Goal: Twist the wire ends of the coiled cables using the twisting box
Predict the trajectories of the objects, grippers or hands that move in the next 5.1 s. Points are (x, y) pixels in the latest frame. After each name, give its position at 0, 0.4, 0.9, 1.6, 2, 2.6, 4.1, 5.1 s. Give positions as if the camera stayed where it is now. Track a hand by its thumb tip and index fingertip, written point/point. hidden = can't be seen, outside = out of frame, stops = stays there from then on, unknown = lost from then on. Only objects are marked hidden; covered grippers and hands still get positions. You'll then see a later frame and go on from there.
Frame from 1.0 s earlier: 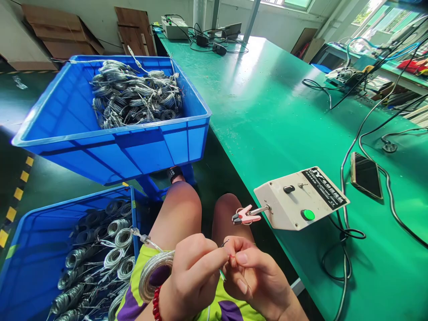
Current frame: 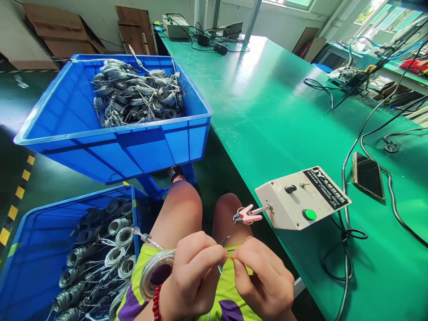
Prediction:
left hand: (212, 258)/(227, 262) (212, 258)/(227, 261) (215, 254)/(228, 262) (215, 255)/(228, 260) (216, 255)/(228, 260) (214, 253)/(225, 259) (215, 256)/(227, 263) (217, 265)/(233, 270)
right hand: (240, 253)/(231, 261) (238, 256)/(233, 256) (230, 255)/(228, 263) (240, 259)/(242, 280) (236, 257)/(235, 283) (230, 256)/(245, 260) (228, 261)/(242, 259) (247, 260)/(244, 263)

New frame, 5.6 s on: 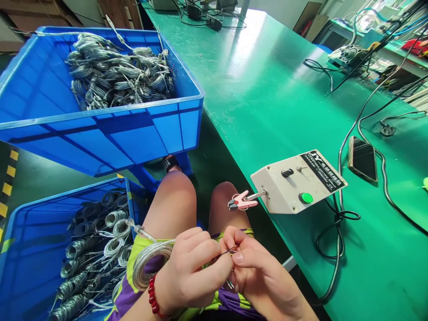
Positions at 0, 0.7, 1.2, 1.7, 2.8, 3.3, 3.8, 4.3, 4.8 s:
left hand: (219, 261)/(231, 264) (218, 257)/(231, 260) (217, 247)/(232, 253) (200, 234)/(210, 238) (217, 247)/(228, 250) (217, 245)/(230, 250) (216, 244)/(229, 250) (216, 247)/(229, 253) (214, 246)/(227, 257)

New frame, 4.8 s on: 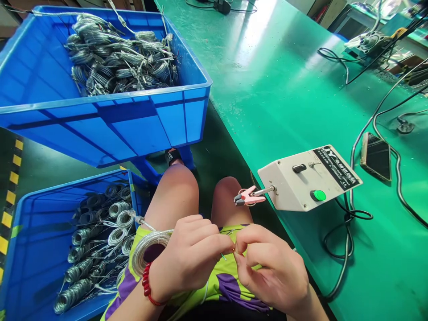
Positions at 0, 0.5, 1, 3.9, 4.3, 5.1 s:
coiled silver cable: (149, 251) (149, 251) (150, 250) (165, 241) (155, 245) (157, 243)
left hand: (219, 241)/(231, 253) (217, 242)/(230, 257) (216, 242)/(228, 255) (214, 238)/(219, 245) (216, 244)/(228, 249) (216, 243)/(224, 250)
right hand: (238, 257)/(240, 269) (238, 257)/(239, 272) (241, 254)/(244, 276) (229, 251)/(244, 251) (228, 251)/(240, 247) (224, 249)/(248, 249)

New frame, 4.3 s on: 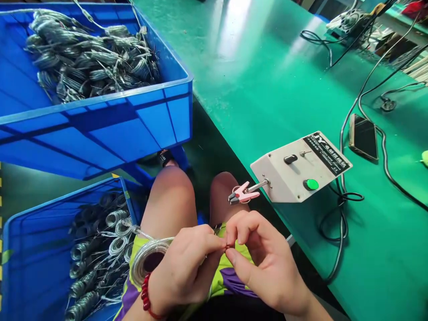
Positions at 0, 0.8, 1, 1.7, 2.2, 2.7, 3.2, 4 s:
left hand: (214, 246)/(226, 251) (213, 246)/(222, 253) (214, 245)/(222, 249) (216, 244)/(232, 248) (214, 245)/(229, 248) (216, 250)/(226, 260) (221, 251)/(225, 259) (223, 252)/(225, 262)
right hand: (226, 252)/(238, 248) (222, 251)/(246, 248) (227, 243)/(248, 247) (227, 247)/(249, 250) (224, 250)/(244, 246) (228, 261)/(243, 276) (230, 257)/(235, 271) (232, 258)/(237, 277)

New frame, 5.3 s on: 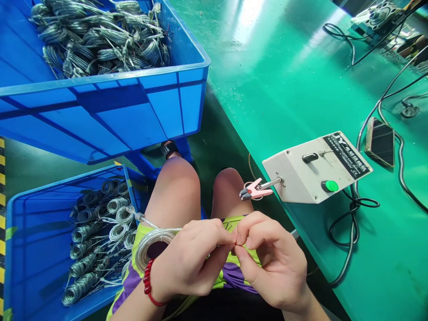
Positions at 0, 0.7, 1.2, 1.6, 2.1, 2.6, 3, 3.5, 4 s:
left hand: (225, 242)/(235, 254) (225, 247)/(231, 258) (228, 240)/(235, 252) (226, 241)/(235, 251) (224, 242)/(232, 254) (232, 251)/(236, 254) (230, 249)/(233, 257) (231, 250)/(231, 258) (227, 249)/(228, 258)
right hand: (236, 248)/(247, 252) (238, 249)/(252, 269) (236, 247)/(248, 249) (236, 246)/(248, 250) (237, 250)/(250, 263) (239, 253)/(246, 264) (241, 252)/(248, 267) (240, 250)/(253, 269) (242, 253)/(263, 276)

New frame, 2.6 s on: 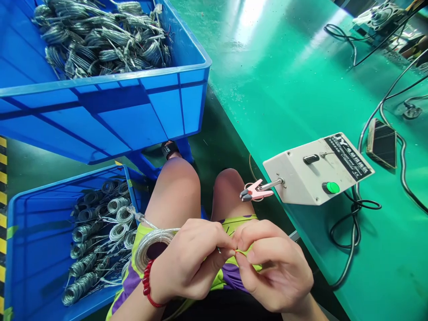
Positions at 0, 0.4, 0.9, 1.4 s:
right hand: (239, 255)/(246, 266) (242, 253)/(248, 269) (241, 252)/(253, 270) (242, 254)/(264, 277)

